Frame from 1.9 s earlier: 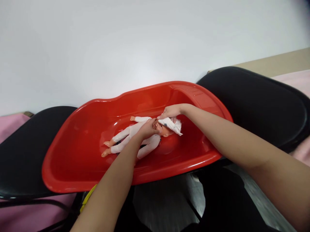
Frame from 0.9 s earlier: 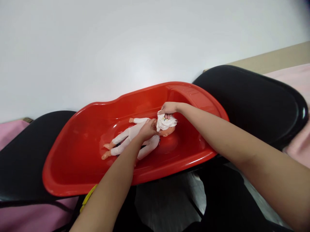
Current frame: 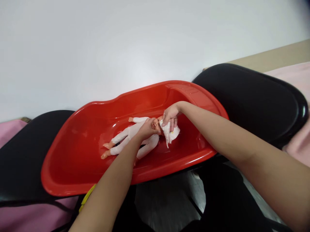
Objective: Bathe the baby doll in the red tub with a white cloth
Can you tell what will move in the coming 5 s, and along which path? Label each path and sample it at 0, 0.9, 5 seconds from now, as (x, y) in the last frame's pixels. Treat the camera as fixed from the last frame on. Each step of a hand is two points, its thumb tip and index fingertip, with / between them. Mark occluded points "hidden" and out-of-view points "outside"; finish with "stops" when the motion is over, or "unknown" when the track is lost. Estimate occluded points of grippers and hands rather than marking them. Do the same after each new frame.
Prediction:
white cloth: (170, 132) (167, 118) (163, 131)
right hand: (162, 127)/(165, 130) (169, 116)/(171, 116) (157, 129)/(159, 129)

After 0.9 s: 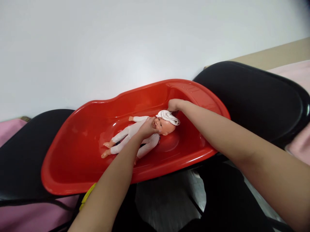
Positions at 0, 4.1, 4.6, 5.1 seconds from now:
white cloth: (168, 117) (164, 130) (165, 132) (168, 132)
right hand: (169, 115)/(171, 115) (157, 128)/(159, 128) (157, 126)/(159, 126) (162, 128)/(161, 128)

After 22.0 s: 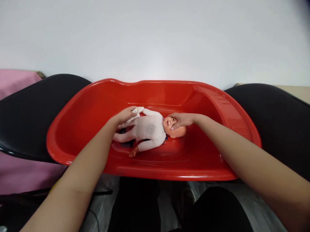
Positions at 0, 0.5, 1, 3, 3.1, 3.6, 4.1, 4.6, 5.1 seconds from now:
white cloth: (134, 115) (130, 119) (126, 113) (152, 114) (150, 113) (160, 114) (159, 116) (152, 112) (145, 113)
left hand: (140, 114)/(140, 113) (137, 119)/(131, 123) (134, 114)/(130, 115) (152, 115)/(151, 116) (149, 114)/(149, 115) (157, 114)/(160, 114) (156, 115)/(157, 115) (152, 112)/(151, 111) (145, 114)/(144, 115)

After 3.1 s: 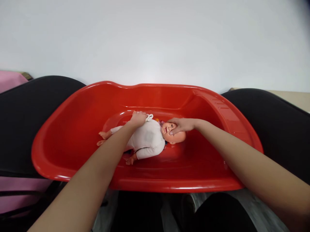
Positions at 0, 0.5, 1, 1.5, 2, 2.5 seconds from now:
white cloth: (148, 117) (159, 118) (157, 120) (150, 117) (143, 117) (147, 111)
left hand: (147, 119)/(147, 119) (156, 118)/(159, 119) (155, 119)/(156, 119) (151, 117)/(150, 116) (143, 118)/(142, 119) (148, 115)/(147, 113)

